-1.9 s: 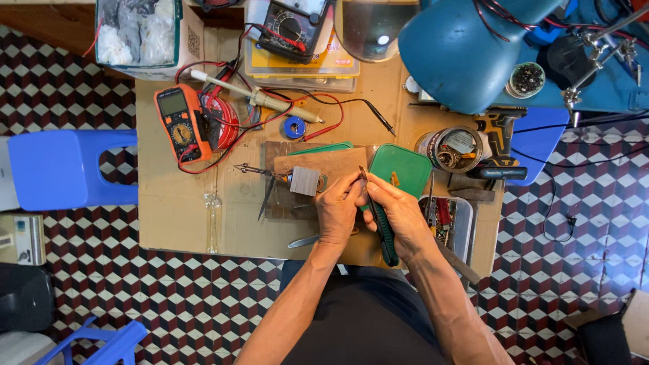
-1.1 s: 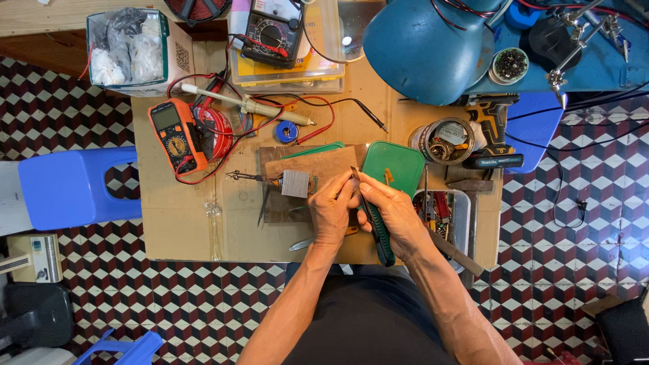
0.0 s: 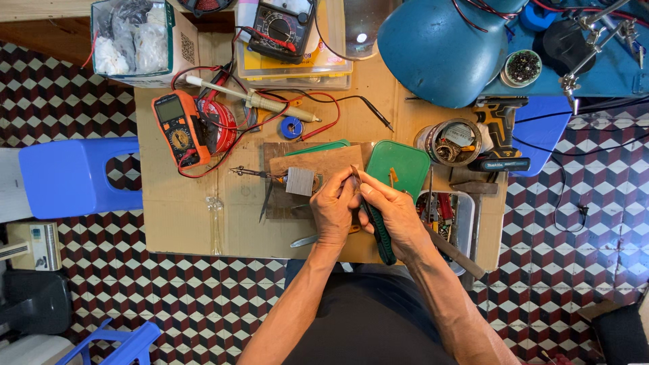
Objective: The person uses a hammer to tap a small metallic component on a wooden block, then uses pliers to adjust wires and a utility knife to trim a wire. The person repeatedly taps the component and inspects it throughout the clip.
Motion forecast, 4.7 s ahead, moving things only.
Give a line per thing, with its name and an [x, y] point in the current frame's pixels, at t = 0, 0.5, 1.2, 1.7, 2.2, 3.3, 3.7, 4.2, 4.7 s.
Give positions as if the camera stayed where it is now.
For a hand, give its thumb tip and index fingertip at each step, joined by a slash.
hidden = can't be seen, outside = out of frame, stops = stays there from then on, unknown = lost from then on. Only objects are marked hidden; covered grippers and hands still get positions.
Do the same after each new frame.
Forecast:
green utility knife: [378, 223] [378, 223] [374, 224] [373, 218] [358, 220] [330, 212] hidden hidden hidden
wooden-handled hammer: [446, 248] [446, 248] [446, 248] [446, 248] [446, 248] [428, 238] [415, 211] [363, 202] [368, 201]
thin small wooden stick: [354, 170] [354, 170] [352, 177] [353, 171] hidden [337, 188] [337, 187] hidden hidden
left hand: [353, 179]/[351, 168] [353, 179]/[352, 168] [352, 178]/[350, 168] [351, 178]/[350, 168] [345, 215]/[338, 194] [336, 208]/[328, 183] [336, 202]/[332, 177] [342, 203]/[339, 181] [342, 203]/[338, 181]
right hand: [365, 188]/[355, 172] [365, 189]/[356, 172] [364, 191]/[357, 175] [364, 191]/[358, 171] [357, 193]/[355, 172] [408, 238]/[423, 216] [409, 220]/[416, 199] [369, 208]/[368, 176] [370, 209]/[370, 175]

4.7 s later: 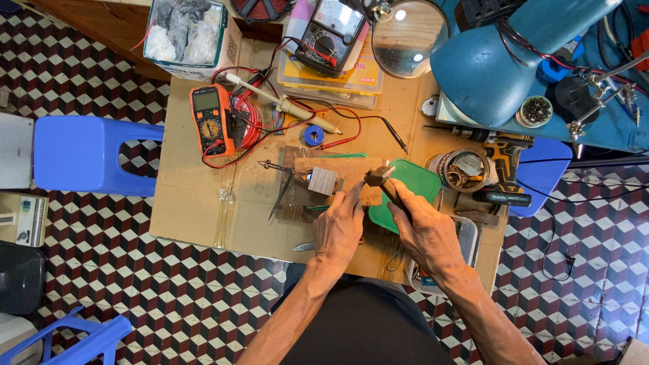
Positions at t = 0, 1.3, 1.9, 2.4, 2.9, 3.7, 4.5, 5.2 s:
green utility knife: hidden hidden hidden [363, 204] [375, 234] [366, 224] [364, 220] [410, 204]
wooden-handled hammer: [396, 196] [395, 192] [415, 194] [434, 217] stops
thin small wooden stick: hidden hidden hidden [362, 181] [360, 189] [358, 202] [357, 201] [362, 198]
left hand: [359, 204]/[359, 183] [361, 202]/[359, 183] [359, 202]/[358, 182] [371, 206]/[357, 183] [373, 219]/[356, 190] [362, 202]/[352, 195] [362, 200]/[357, 197] [347, 206]/[355, 210]
right hand: [389, 209]/[393, 178] [391, 205]/[396, 176] [412, 210]/[417, 182] [407, 216]/[412, 204] [377, 216]/[372, 206] [361, 226]/[369, 226] [360, 223]/[368, 226] [404, 207]/[415, 198]

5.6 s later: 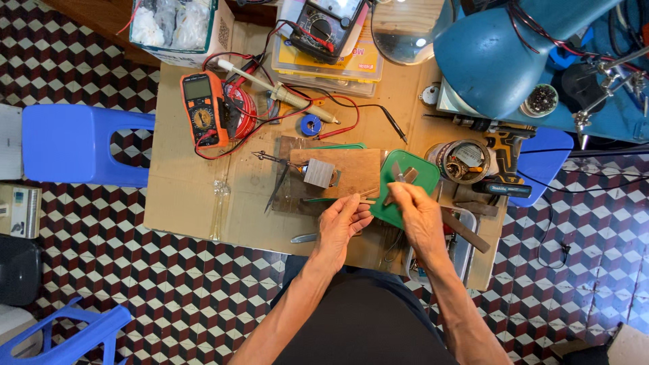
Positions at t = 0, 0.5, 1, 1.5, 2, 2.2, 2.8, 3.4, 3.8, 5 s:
small metal transformer with copper prongs: [318, 172] [318, 172] [318, 172] [311, 172] [352, 162] [371, 149] [358, 129] [352, 98] [349, 105] [339, 114]
thin small wooden stick: [366, 199] [396, 200] [394, 202] [392, 234] [395, 220] [408, 210] [411, 160] [416, 175] [414, 175] [409, 173]
left hand: [354, 197]/[363, 200] [378, 196]/[383, 202] [319, 214]/[313, 201] [305, 185]/[318, 160] [355, 186]/[349, 143] [375, 171]/[372, 129] [366, 131]/[352, 114] [341, 77]/[355, 92] [337, 78]/[354, 99] [327, 89]/[340, 108]
right hand: [397, 191]/[391, 189] [418, 194]/[411, 193] [409, 204]/[399, 201] [408, 239]/[400, 234] [412, 229]/[404, 223] [425, 217]/[417, 212] [428, 167]/[417, 162] [431, 183]/[423, 177] [430, 180]/[421, 176] [426, 180]/[416, 174]

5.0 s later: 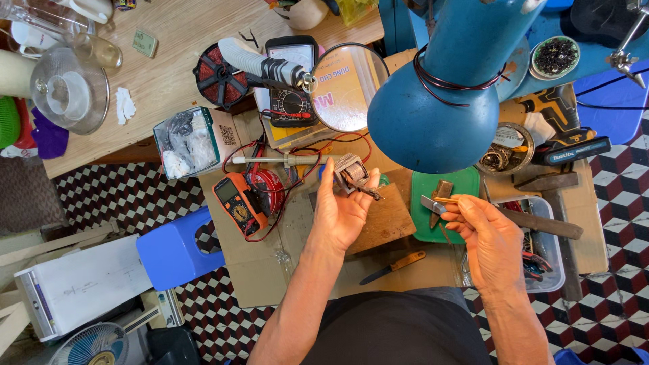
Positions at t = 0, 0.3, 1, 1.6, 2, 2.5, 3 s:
left hand: [328, 160]/[350, 165] [328, 161]/[350, 164] [325, 165]/[358, 169] [327, 166]/[363, 170] [329, 166]/[368, 169] [332, 167]/[367, 174] [337, 164]/[360, 166]

